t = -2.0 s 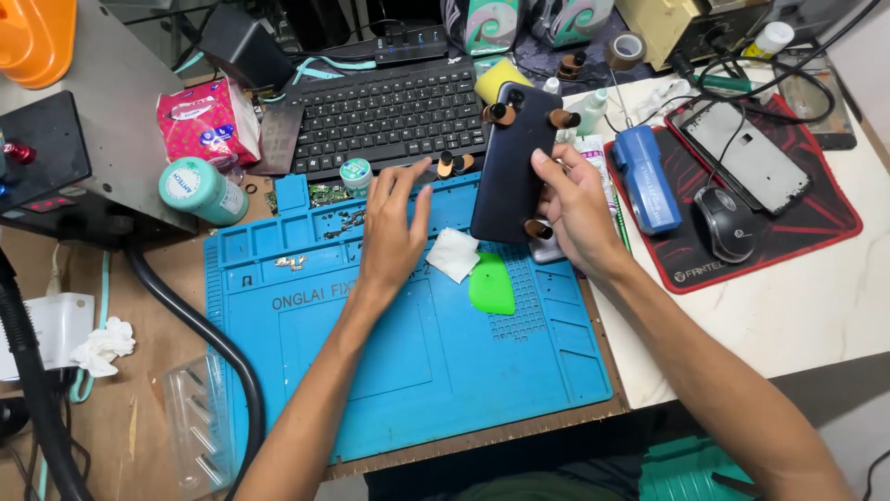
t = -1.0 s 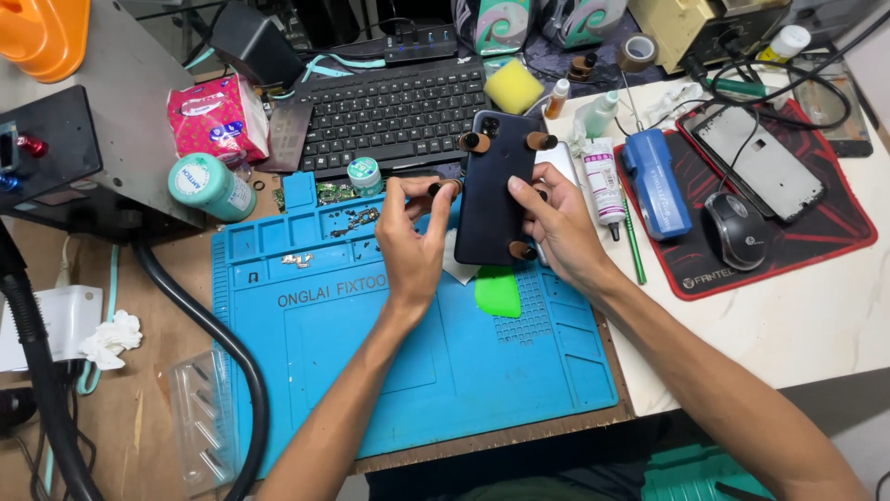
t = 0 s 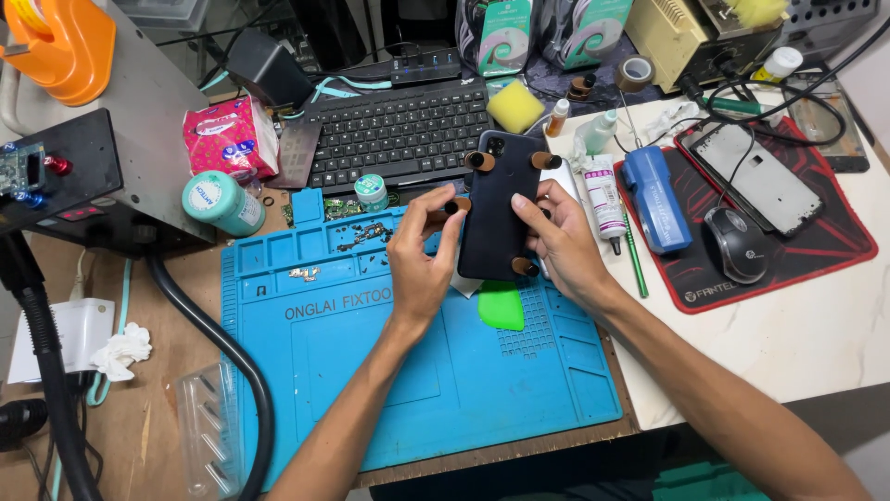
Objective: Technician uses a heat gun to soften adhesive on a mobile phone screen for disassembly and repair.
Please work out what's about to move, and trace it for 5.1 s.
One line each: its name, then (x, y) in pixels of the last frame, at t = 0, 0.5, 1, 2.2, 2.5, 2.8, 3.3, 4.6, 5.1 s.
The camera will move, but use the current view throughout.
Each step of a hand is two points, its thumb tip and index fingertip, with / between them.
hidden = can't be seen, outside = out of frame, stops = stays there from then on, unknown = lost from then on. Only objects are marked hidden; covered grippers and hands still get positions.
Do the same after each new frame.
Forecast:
dark blue smartphone: (499, 206) (494, 212) (490, 218) (497, 213) (495, 214) (495, 212) (495, 214) (489, 218) (481, 235)
orange and black screw clamp: (458, 206) (456, 209) (460, 215) (468, 212) (465, 214) (467, 212) (466, 214) (463, 220) (453, 237)
left hand: (456, 211)/(454, 189) (458, 215)/(450, 196) (471, 218)/(448, 209) (462, 213)/(467, 202) (474, 220)/(452, 201) (465, 214)/(466, 201) (463, 213)/(473, 203) (467, 218)/(469, 208) (442, 200)/(448, 177)
right hand: (516, 195)/(515, 196) (508, 202)/(508, 202) (504, 210)/(506, 210) (510, 202)/(513, 203) (506, 204)/(510, 204) (510, 203)/(512, 204) (510, 203)/(512, 204) (505, 208)/(505, 209) (492, 223)/(493, 222)

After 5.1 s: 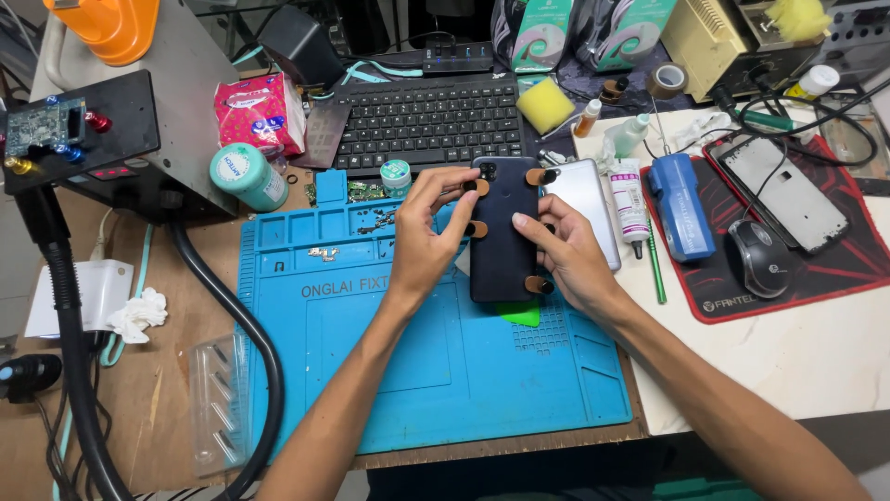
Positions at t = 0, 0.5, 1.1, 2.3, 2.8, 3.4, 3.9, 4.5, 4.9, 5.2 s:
dark blue smartphone: (503, 230) (499, 235) (501, 233) (501, 235) (546, 188) (585, 167) (596, 160) (558, 184) (546, 197) (553, 192)
orange and black screw clamp: (476, 230) (469, 238) (470, 236) (468, 239) (514, 177) (552, 151) (564, 141) (527, 170) (512, 190) (522, 182)
orange and black screw clamp: hidden hidden hidden hidden hidden (499, 175) (501, 171) (492, 219) (496, 238) (502, 232)
left hand: (471, 190)/(479, 167) (480, 195)/(452, 193) (478, 197)/(461, 186) (473, 196)/(474, 187) (442, 180)/(444, 154) (501, 186)/(492, 165) (505, 173)/(504, 164) (495, 225)/(497, 210) (514, 243)/(490, 230) (495, 234)/(504, 214)
right hand: (516, 218)/(517, 217) (506, 223)/(508, 221) (511, 223)/(515, 221) (510, 225)/(512, 224) (562, 181)/(567, 184) (600, 158)/(608, 164) (614, 154)/(618, 160) (573, 173)/(577, 178) (560, 184)/(564, 185) (569, 181)/(572, 183)

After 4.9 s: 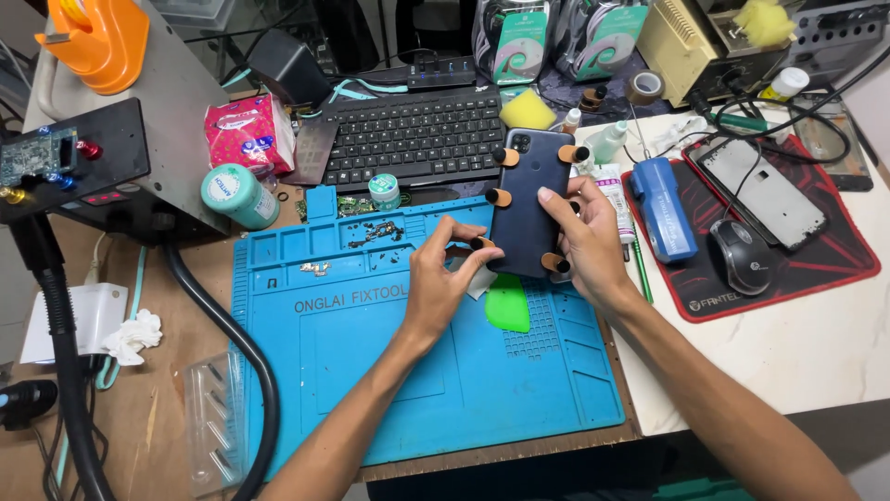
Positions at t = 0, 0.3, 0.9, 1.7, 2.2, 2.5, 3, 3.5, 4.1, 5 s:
left hand: (500, 249)/(477, 238) (482, 241)/(490, 221) (484, 241)/(491, 230) (504, 250)/(478, 242) (510, 256)/(485, 236) (502, 247)/(483, 232) (505, 250)/(480, 241) (506, 249)/(481, 221) (506, 250)/(485, 233) (498, 246)/(485, 232)

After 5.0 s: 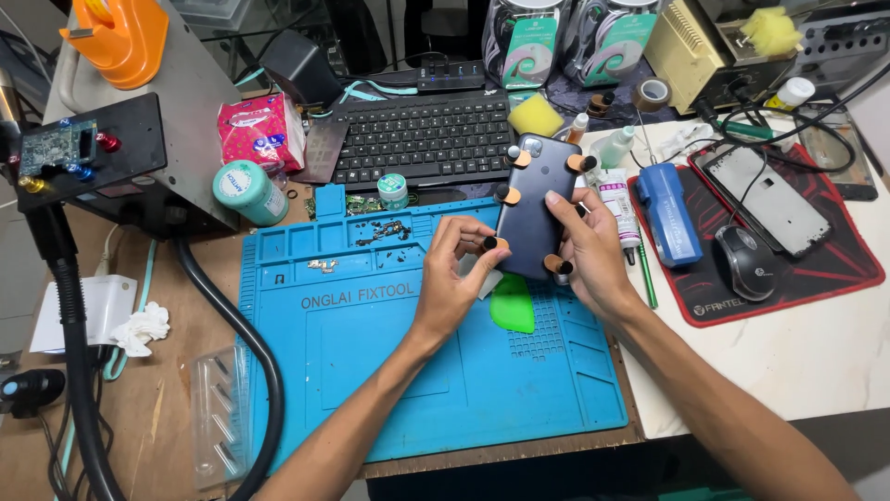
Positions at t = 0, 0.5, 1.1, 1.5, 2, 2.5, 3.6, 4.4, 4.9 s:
dark blue smartphone: (537, 206) (535, 209) (512, 229) (497, 239) (480, 233) (475, 230) (494, 250) (514, 282) (517, 281)
orange and black screw clamp: (508, 195) (505, 198) (482, 227) (467, 245) (453, 233) (447, 231) (464, 247) (494, 267) (497, 267)
orange and black screw clamp: (496, 245) (493, 245) (484, 279) (478, 298) (463, 286) (455, 285) (461, 302) (488, 323) (491, 322)
left hand: (505, 247)/(492, 234) (498, 244)/(493, 234) (485, 233)/(471, 202) (506, 255)/(491, 207) (488, 244)/(477, 201) (481, 242)/(471, 200) (501, 265)/(500, 220) (521, 283)/(520, 251) (526, 281)/(526, 247)
right hand: (549, 196)/(552, 200) (548, 200)/(551, 204) (525, 213)/(526, 214) (514, 227)/(513, 224) (509, 229)/(504, 211) (513, 229)/(507, 214) (538, 202)/(538, 187) (497, 235)/(494, 215) (496, 237)/(499, 210)

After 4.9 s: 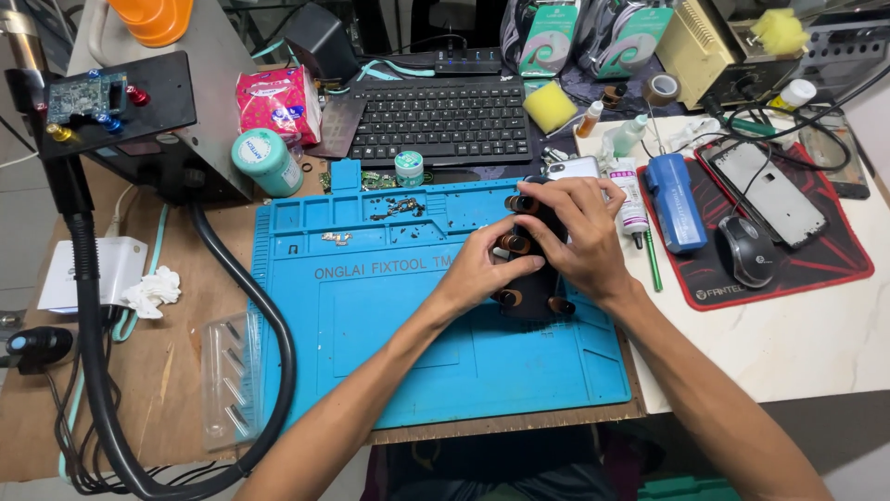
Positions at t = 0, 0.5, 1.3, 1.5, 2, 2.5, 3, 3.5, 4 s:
dark blue smartphone: (534, 257) (488, 201) (496, 206) (490, 201) (502, 213) (510, 208) (510, 209) (547, 175) (543, 175)
orange and black screw clamp: (515, 244) (461, 204) (469, 208) (462, 205) (471, 212) (476, 198) (481, 198) (518, 160) (515, 160)
orange and black screw clamp: (508, 296) (473, 256) (478, 263) (473, 258) (472, 265) (474, 252) (472, 253) (498, 207) (494, 211)
left hand: (542, 259)/(542, 227) (498, 209)/(486, 174) (503, 217)/(491, 177) (498, 211)/(487, 172) (507, 222)/(502, 184) (490, 197)/(472, 193) (484, 195)/(480, 185) (511, 215)/(499, 194) (501, 211)/(492, 197)
right hand: (517, 213)/(522, 186) (530, 206)/(530, 184) (528, 207)/(531, 187) (534, 200)/(536, 163) (505, 222)/(504, 189) (518, 217)/(519, 188) (521, 218)/(522, 192) (550, 181)/(559, 161) (546, 181)/(556, 160)

